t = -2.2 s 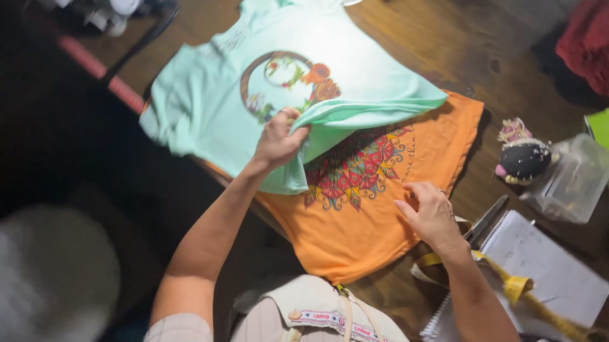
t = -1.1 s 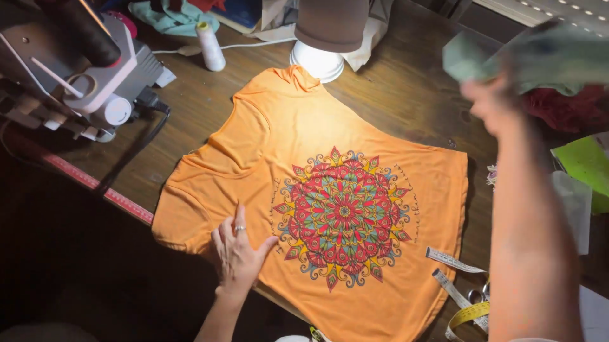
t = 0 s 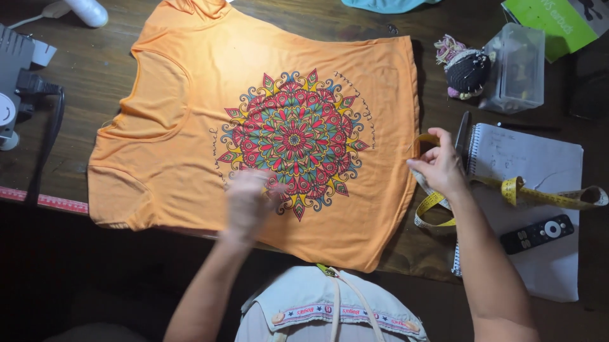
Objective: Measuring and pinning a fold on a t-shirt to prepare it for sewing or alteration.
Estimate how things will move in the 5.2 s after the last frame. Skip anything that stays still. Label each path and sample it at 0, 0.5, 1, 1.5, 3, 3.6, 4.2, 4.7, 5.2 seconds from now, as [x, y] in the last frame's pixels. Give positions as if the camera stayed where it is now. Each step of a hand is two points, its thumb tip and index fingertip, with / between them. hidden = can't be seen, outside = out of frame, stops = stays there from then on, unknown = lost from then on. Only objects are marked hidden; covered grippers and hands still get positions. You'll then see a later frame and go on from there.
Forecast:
orange mandala t-shirt: [266, 138] [263, 136] [266, 139] [256, 134] [262, 138] [255, 138] [260, 135] [253, 134] [254, 131]
yellow measuring tape: [481, 185] [480, 187] [494, 185] stops
left hand: [277, 187]/[271, 171] [389, 216]/[384, 222] [346, 185]/[347, 184] [282, 173]/[256, 158] [361, 181]/[368, 144] [422, 135]/[426, 138] [415, 95]/[435, 96] [391, 80]/[402, 85] [376, 204]/[378, 164]
right hand: [410, 164]/[430, 134] [460, 137]/[465, 129] [409, 189]/[408, 172] [396, 180]/[399, 178] [408, 141]/[427, 122] [420, 185]/[430, 178] [404, 229]/[419, 222] [367, 217]/[366, 209] [435, 210]/[436, 203]

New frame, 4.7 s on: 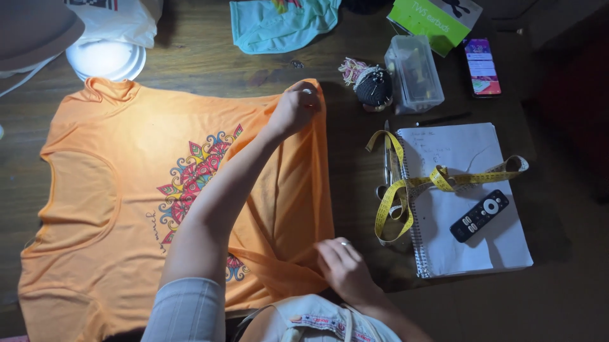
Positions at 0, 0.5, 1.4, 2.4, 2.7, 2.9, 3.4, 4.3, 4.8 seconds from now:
orange mandala t-shirt: [186, 204] [185, 202] [196, 218] [197, 217] [198, 217] [198, 219] [194, 218] [197, 217] [199, 218]
yellow measuring tape: [430, 181] [430, 181] [403, 195] [414, 189] [411, 190] [415, 191] [382, 207] [412, 188] [410, 191]
left hand: [308, 108]/[319, 111] [328, 231]/[317, 194] [344, 270]/[326, 227] [302, 225]/[291, 210] [306, 224]/[293, 207] [310, 226]/[292, 214] [303, 247]/[292, 234] [313, 248]/[295, 237] [322, 245]/[305, 223]
right hand: [319, 252]/[315, 244] [379, 224]/[377, 218] [363, 157]/[350, 158] [324, 182]/[325, 176] [326, 183]/[324, 176] [324, 178]/[325, 169] [298, 159]/[298, 153] [328, 184]/[331, 178] [314, 176]/[310, 172]

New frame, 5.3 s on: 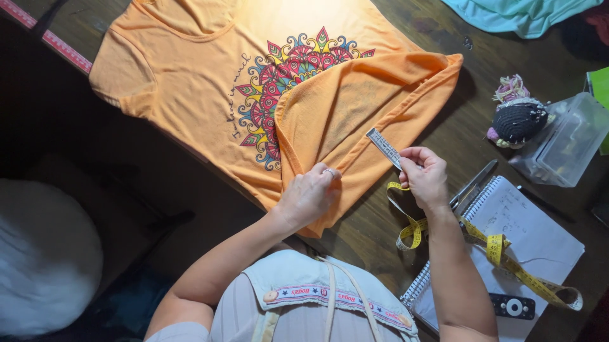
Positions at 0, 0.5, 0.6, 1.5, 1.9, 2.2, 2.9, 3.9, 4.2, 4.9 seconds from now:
yellow measuring tape: [473, 233] [475, 233] [474, 233] [435, 222] stops
left hand: [335, 192]/[337, 179] [367, 156]/[373, 131] [365, 157]/[372, 132] [386, 176]/[371, 171] [386, 173]/[374, 173] [391, 177]/[380, 178] [392, 173]/[404, 157] [387, 181]/[401, 162] [388, 182]/[400, 162] [392, 182]/[402, 161]
right hand: [400, 160]/[399, 154] [401, 160]/[399, 154] [401, 159]/[400, 154] [407, 145]/[408, 140] [409, 145]/[412, 143] [413, 145]/[416, 146] [415, 170]/[408, 163] [414, 161]/[413, 158] stops

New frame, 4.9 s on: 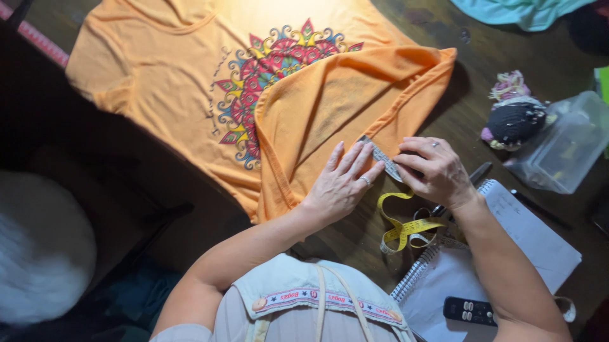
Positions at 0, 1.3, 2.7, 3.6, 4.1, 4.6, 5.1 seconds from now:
right hand: [397, 165]/[395, 161] [396, 141]/[392, 141] [373, 142]/[373, 142] [398, 144]/[397, 140] [398, 160]/[399, 160] [395, 166]/[396, 164] [391, 164]/[393, 165]

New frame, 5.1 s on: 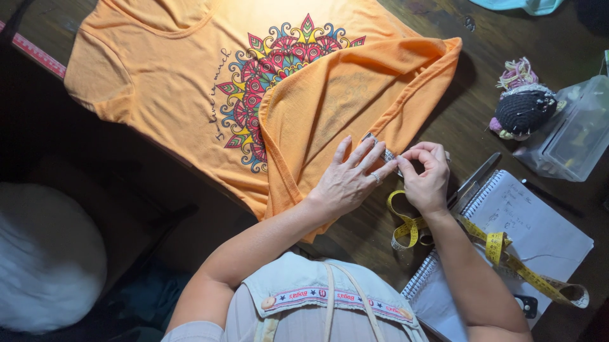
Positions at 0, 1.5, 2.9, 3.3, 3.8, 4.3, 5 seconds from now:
yellow measuring tape: [462, 223] [468, 258] [439, 221] [448, 226] [452, 231] [451, 235] [451, 242]
left hand: [382, 182]/[396, 162] [335, 197]/[334, 179] [338, 206]/[339, 173] [335, 211]/[338, 173] [335, 211]/[339, 173] [328, 186]/[330, 157] [334, 184]/[324, 182]
right hand: [400, 158]/[402, 160] [397, 199]/[382, 185] [370, 199]/[353, 187] [367, 200]/[370, 193] stops

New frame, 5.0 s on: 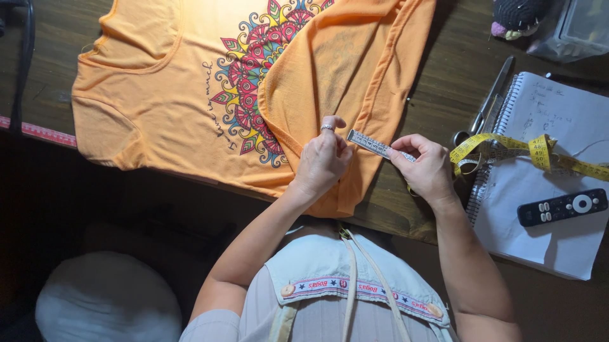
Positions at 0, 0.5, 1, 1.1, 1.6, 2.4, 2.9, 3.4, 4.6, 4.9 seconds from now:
left hand: [357, 148]/[346, 150] [354, 154]/[348, 130] [366, 186]/[358, 184] [364, 184]/[357, 183] [355, 164]/[347, 140] [348, 161]/[356, 146] [369, 181]/[369, 179] [369, 186]/[369, 185] [391, 172]/[397, 126] [389, 180]/[396, 133]

